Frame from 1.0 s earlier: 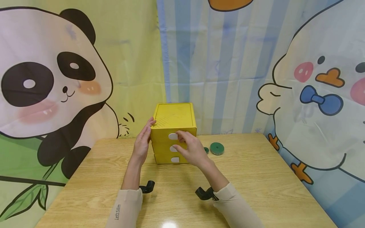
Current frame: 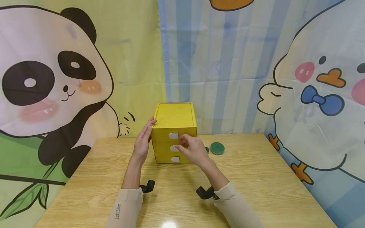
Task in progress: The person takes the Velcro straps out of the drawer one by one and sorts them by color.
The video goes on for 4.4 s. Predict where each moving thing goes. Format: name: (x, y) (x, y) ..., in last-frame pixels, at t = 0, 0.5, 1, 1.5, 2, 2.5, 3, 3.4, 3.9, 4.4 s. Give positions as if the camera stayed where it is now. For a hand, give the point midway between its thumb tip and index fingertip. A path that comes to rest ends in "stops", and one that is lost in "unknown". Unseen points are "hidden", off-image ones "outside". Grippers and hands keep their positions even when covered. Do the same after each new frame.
middle yellow drawer: (174, 148) (174, 148) (174, 148) (174, 151) (174, 155) (173, 159) (173, 163) stops
right hand: (175, 145) (175, 150) (174, 150) (174, 153) (173, 158) (173, 164) (175, 170) (174, 170) (178, 148) (180, 152)

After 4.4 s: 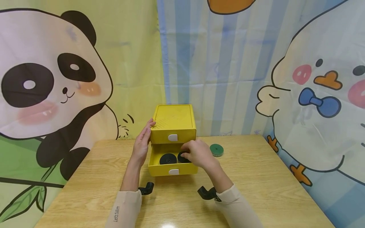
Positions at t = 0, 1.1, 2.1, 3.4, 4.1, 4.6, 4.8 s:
smaller black Velcro roll: (184, 158) (183, 156) (187, 150) (220, 156) (221, 160) stops
right hand: (179, 154) (182, 163) (185, 155) (217, 160) (218, 164) (220, 165) (217, 160)

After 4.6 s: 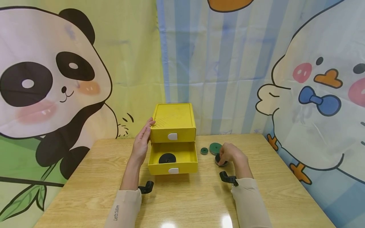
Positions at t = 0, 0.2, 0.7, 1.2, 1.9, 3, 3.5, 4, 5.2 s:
right hand: (219, 163) (217, 159) (201, 144) (183, 151) (178, 154) (169, 159) (167, 162) (168, 163) (166, 157)

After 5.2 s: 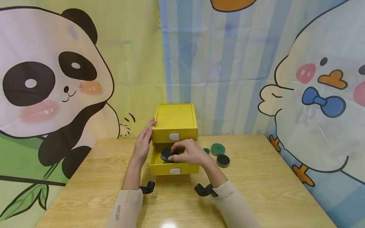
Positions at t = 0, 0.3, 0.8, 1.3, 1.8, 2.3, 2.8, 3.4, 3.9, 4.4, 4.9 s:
larger black Velcro roll: (169, 155) (174, 150) (183, 146) (194, 146) (202, 145) (208, 147) (208, 153) (208, 159) stops
right hand: (168, 158) (173, 154) (183, 150) (194, 148) (202, 149) (207, 150) (206, 155) (207, 161) (208, 163) (208, 162) (199, 152)

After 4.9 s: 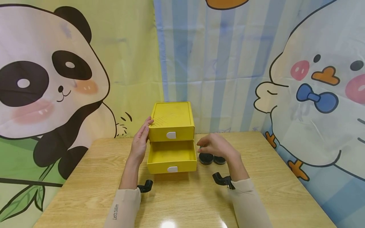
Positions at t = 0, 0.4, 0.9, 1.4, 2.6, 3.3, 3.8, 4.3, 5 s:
middle yellow drawer: (172, 164) (172, 164) (172, 164) (172, 164) (172, 162) (172, 154) (172, 152) (172, 151) (172, 148)
right hand: (196, 150) (189, 150) (181, 157) (177, 165) (174, 176) (171, 162) (171, 158) (171, 156) (171, 152)

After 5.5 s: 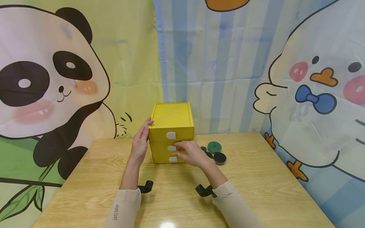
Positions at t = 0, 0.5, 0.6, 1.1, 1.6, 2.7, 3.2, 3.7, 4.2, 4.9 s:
bottom yellow drawer: (172, 158) (172, 158) (172, 158) (172, 158) (172, 159) (172, 159) (172, 162) (172, 167) (171, 170) (172, 175)
right hand: (171, 152) (171, 152) (172, 152) (174, 159) (173, 162) (173, 161) (174, 166) (175, 171) (173, 176) (173, 184)

